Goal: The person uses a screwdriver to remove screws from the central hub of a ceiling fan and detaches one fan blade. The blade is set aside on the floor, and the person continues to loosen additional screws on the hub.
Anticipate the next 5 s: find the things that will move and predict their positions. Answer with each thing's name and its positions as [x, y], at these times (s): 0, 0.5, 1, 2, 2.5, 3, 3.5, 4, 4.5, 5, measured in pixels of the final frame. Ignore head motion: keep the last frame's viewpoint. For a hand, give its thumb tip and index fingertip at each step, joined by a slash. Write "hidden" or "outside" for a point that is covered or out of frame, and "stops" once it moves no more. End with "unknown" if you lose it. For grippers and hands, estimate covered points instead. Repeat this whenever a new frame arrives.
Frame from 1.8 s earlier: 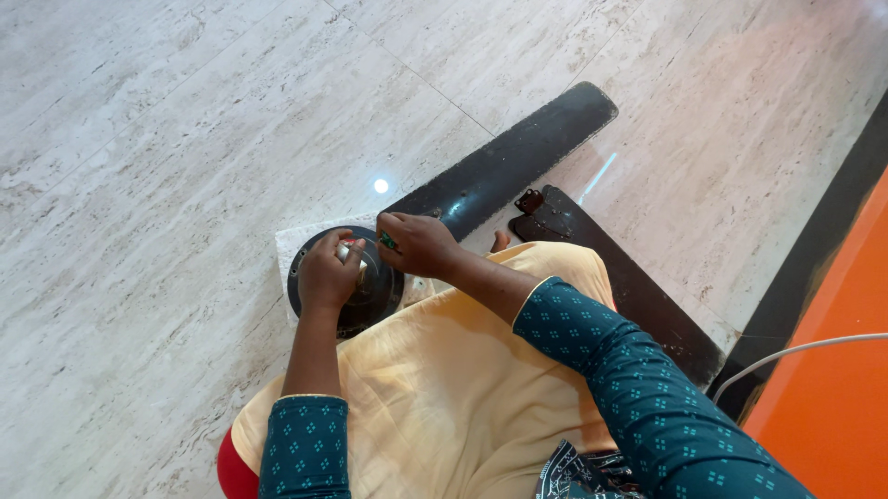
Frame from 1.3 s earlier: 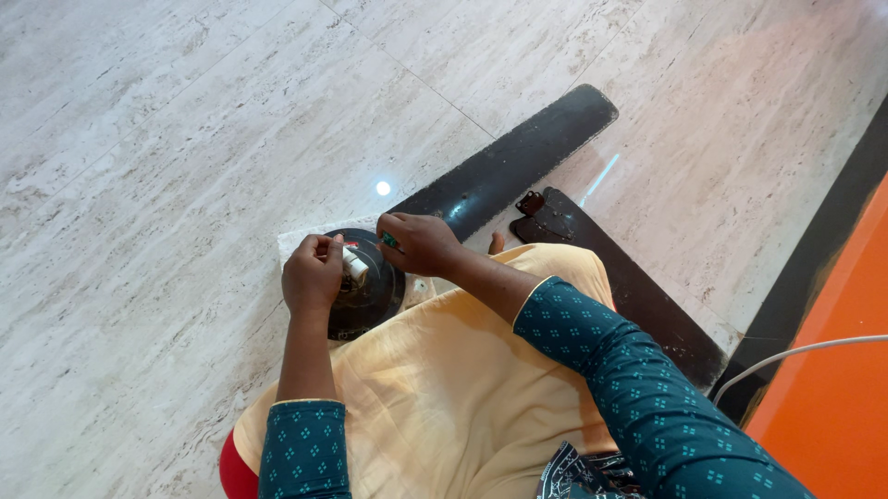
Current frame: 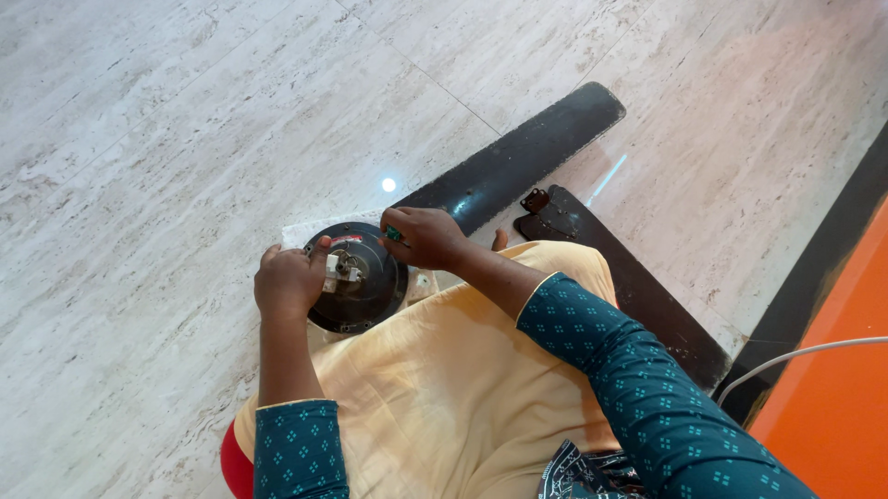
green-handled screwdriver: [393, 234] [393, 230] [404, 215] [405, 224] [406, 235] [402, 239] [390, 241] [379, 244] [379, 238] [376, 234]
left hand: [329, 239]/[308, 266] [332, 244]/[315, 257] [330, 238]/[315, 271] [334, 239]/[319, 266] [332, 237]/[319, 264] [331, 238]/[318, 264] [360, 240]/[337, 224] [394, 253]/[346, 204] [383, 247]/[348, 206] [388, 244]/[364, 212]
right hand: [382, 241]/[389, 230] [380, 241]/[389, 226] [383, 226]/[404, 212] [387, 235]/[407, 223] [399, 245]/[400, 235] [398, 246]/[398, 237] [395, 249]/[388, 245] [385, 254]/[360, 231] stops

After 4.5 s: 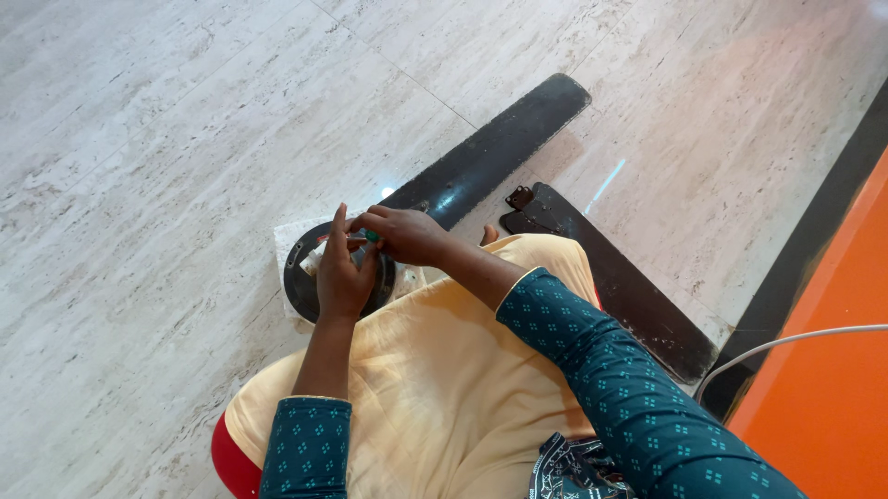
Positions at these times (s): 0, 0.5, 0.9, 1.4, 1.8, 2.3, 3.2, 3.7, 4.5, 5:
green-handled screwdriver: [370, 237] [367, 234] [369, 239] [372, 240] [359, 233] [360, 229] [352, 234] [362, 238] [378, 245] [379, 245]
long black fan blade: [487, 158] [490, 154] [492, 155] [490, 156] [495, 151] [493, 155] [495, 158] [501, 166] [502, 168] [505, 174]
left hand: [374, 245]/[340, 207] [379, 243]/[355, 212] [377, 241]/[353, 208] [380, 241]/[345, 205] [366, 234]/[336, 206] [365, 229]/[346, 206] [358, 226]/[343, 213] [348, 274]/[304, 235] [238, 402]/[232, 394] [191, 464]/[167, 430]
right hand: [373, 246]/[350, 224] [374, 246]/[355, 225] [374, 247]/[351, 235] [378, 248]/[347, 238] [366, 235]/[352, 221] [368, 238]/[347, 227] [362, 235]/[350, 218] [367, 232]/[364, 219] [371, 232]/[371, 220] [377, 235]/[370, 224]

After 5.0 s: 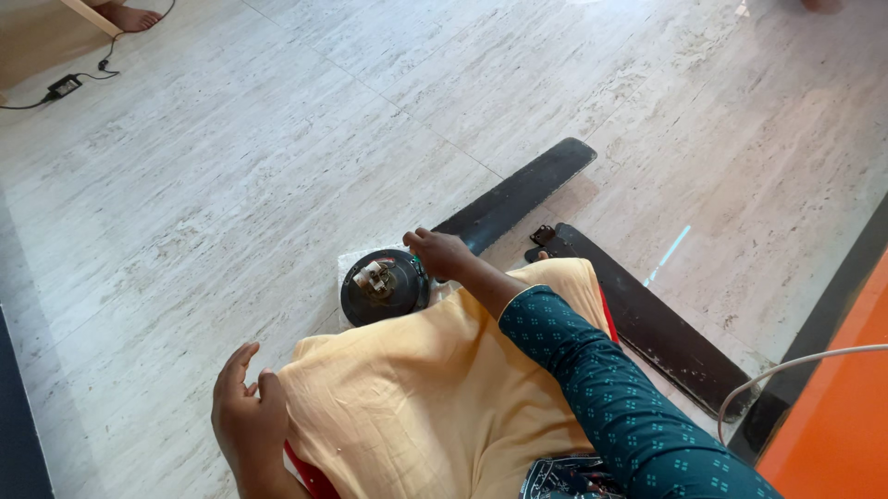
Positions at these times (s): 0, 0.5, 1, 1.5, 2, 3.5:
green-handled screwdriver: [416, 259] [415, 256] [414, 252] [419, 234] [415, 248] [405, 250]
long black fan blade: [512, 200] [511, 203] [507, 195] [501, 191] [503, 192] [482, 189]
left hand: [265, 371]/[254, 346] [326, 352]/[312, 319] [381, 283]/[357, 255] [386, 292]/[361, 261] [391, 290]/[368, 259] [393, 271]/[379, 262]
right hand: [414, 251]/[410, 243] [413, 255]/[402, 245] [412, 252]/[405, 240] [417, 240]/[408, 220] [409, 242]/[398, 228] [401, 261]/[389, 248]

